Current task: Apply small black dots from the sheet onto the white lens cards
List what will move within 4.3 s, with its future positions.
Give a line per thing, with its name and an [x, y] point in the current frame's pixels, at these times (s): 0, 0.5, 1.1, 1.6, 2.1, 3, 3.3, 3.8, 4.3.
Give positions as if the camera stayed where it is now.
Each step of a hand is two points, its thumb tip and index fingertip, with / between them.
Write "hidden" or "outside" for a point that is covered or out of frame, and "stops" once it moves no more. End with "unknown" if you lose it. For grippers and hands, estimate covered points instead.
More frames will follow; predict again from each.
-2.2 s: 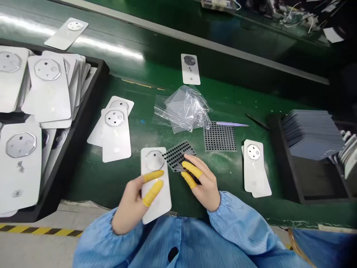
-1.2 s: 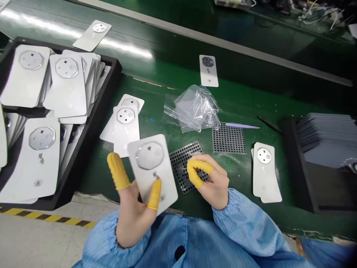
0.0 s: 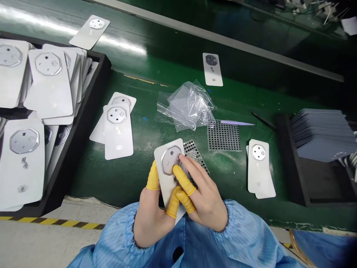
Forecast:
clear sheet of black dots: [193, 155] [193, 155] [186, 160] [181, 164] [180, 167] [180, 151] stops
white lens card: [172, 177] [176, 183] [178, 184] [139, 174] [172, 194] [135, 184] [178, 190] [179, 186] [183, 187]
left hand: [180, 191]/[162, 158] [189, 199]/[167, 158] [181, 185]/[172, 162] [142, 162]/[131, 156] [177, 183]/[181, 179] [140, 183]/[112, 152] [178, 190]/[180, 171] [177, 193]/[178, 185] [186, 187]/[182, 166]
right hand: [184, 192]/[175, 170] [190, 197]/[182, 170] [191, 179]/[199, 154] [184, 174]/[181, 160] [187, 182]/[181, 173] [182, 170]/[178, 167] [186, 186]/[171, 178] [181, 201]/[174, 179] [186, 189]/[181, 168]

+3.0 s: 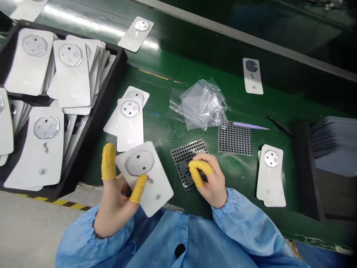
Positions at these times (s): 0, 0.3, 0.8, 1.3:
white lens card: [145, 178] [188, 189] [188, 185] [193, 187]
left hand: [149, 178]/[125, 145] [187, 188]/[191, 170] [185, 192]/[188, 184] [195, 187]/[192, 165]
right hand: [191, 170]/[188, 165] [196, 186]/[183, 177] [190, 201]/[184, 178] [195, 189]/[192, 168]

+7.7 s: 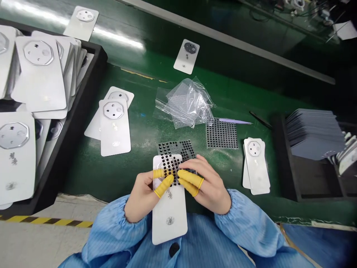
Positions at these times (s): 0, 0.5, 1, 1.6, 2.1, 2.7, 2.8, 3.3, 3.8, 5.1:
clear sheet of black dots: [176, 160] [177, 160] [179, 151] [179, 151] [179, 151] [176, 157] [176, 157] [177, 162] [176, 165] hidden
white lens card: [169, 199] [161, 189] [170, 187] [174, 183] [218, 168] [264, 163] stops
left hand: [176, 182]/[178, 181] [163, 177]/[165, 174] [170, 183]/[167, 167] [173, 184]/[176, 178] [181, 176]/[184, 156] [155, 168]/[154, 163] [159, 170]/[156, 168] [173, 173]/[172, 168] [162, 175]/[160, 165] unknown
right hand: [185, 180]/[179, 174] [180, 169]/[175, 167] [179, 174]/[166, 171] [178, 187]/[167, 169] [225, 163]/[240, 142] [179, 175]/[175, 162] [179, 173]/[170, 165] [181, 174]/[171, 169] [184, 161]/[181, 159] [195, 155]/[195, 151]

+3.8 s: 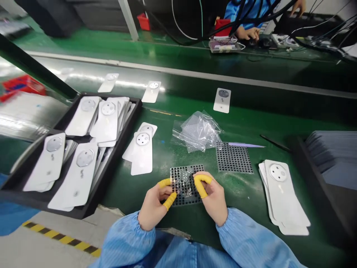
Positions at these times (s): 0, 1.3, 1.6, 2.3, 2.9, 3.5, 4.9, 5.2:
clear sheet of black dots: [187, 185] hidden [186, 189] [186, 189] [186, 189] [186, 184] [184, 176] [184, 176]
white lens card: [223, 100] hidden [218, 81] [203, 199] [200, 203] [145, 181] hidden [183, 201]
right hand: [195, 183]/[193, 181] [206, 177]/[205, 173] [213, 177]/[213, 172] [212, 191]/[210, 185] [208, 211]/[199, 192] [187, 205]/[184, 187] [194, 185]/[191, 184] [192, 197]/[183, 187]

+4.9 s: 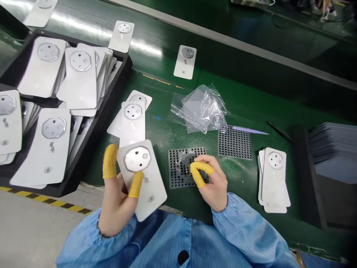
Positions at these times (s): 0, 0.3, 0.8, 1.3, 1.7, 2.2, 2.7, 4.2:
white lens card: hidden [183, 188] [187, 189] [191, 192] [190, 191] [198, 194] [195, 186] [200, 202]
right hand: [193, 168]/[190, 167] [192, 183]/[184, 172] [191, 193]/[185, 176] [195, 195]/[189, 177] [196, 200]/[189, 178] [209, 205]/[200, 183] [203, 205]/[195, 179] [211, 188]/[227, 170]

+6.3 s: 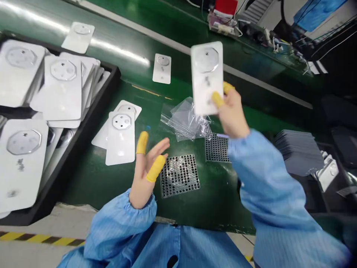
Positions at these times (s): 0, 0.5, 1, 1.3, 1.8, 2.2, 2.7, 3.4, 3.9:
clear sheet of black dots: [180, 175] [182, 164] [181, 170] [181, 169] [193, 165] [193, 165] [193, 165] [177, 174] [180, 175]
white lens card: [208, 78] [136, 193] [167, 192] [164, 191] [132, 188] [173, 189] [177, 187] [127, 179] [167, 191]
left hand: [165, 155]/[152, 134] [144, 178]/[144, 171] [174, 184]/[177, 183] [167, 186]/[172, 187] [139, 180]/[119, 158] [176, 194]/[171, 166] [178, 194]/[170, 163] [137, 173]/[128, 160] [174, 182]/[176, 178]
right hand: [208, 99]/[208, 88] [179, 181]/[176, 175] [179, 184]/[173, 178] [177, 181]/[173, 178] [183, 177]/[179, 173] [184, 195]/[175, 186] [186, 198]/[178, 182] [179, 182]/[177, 168] [182, 182]/[178, 176]

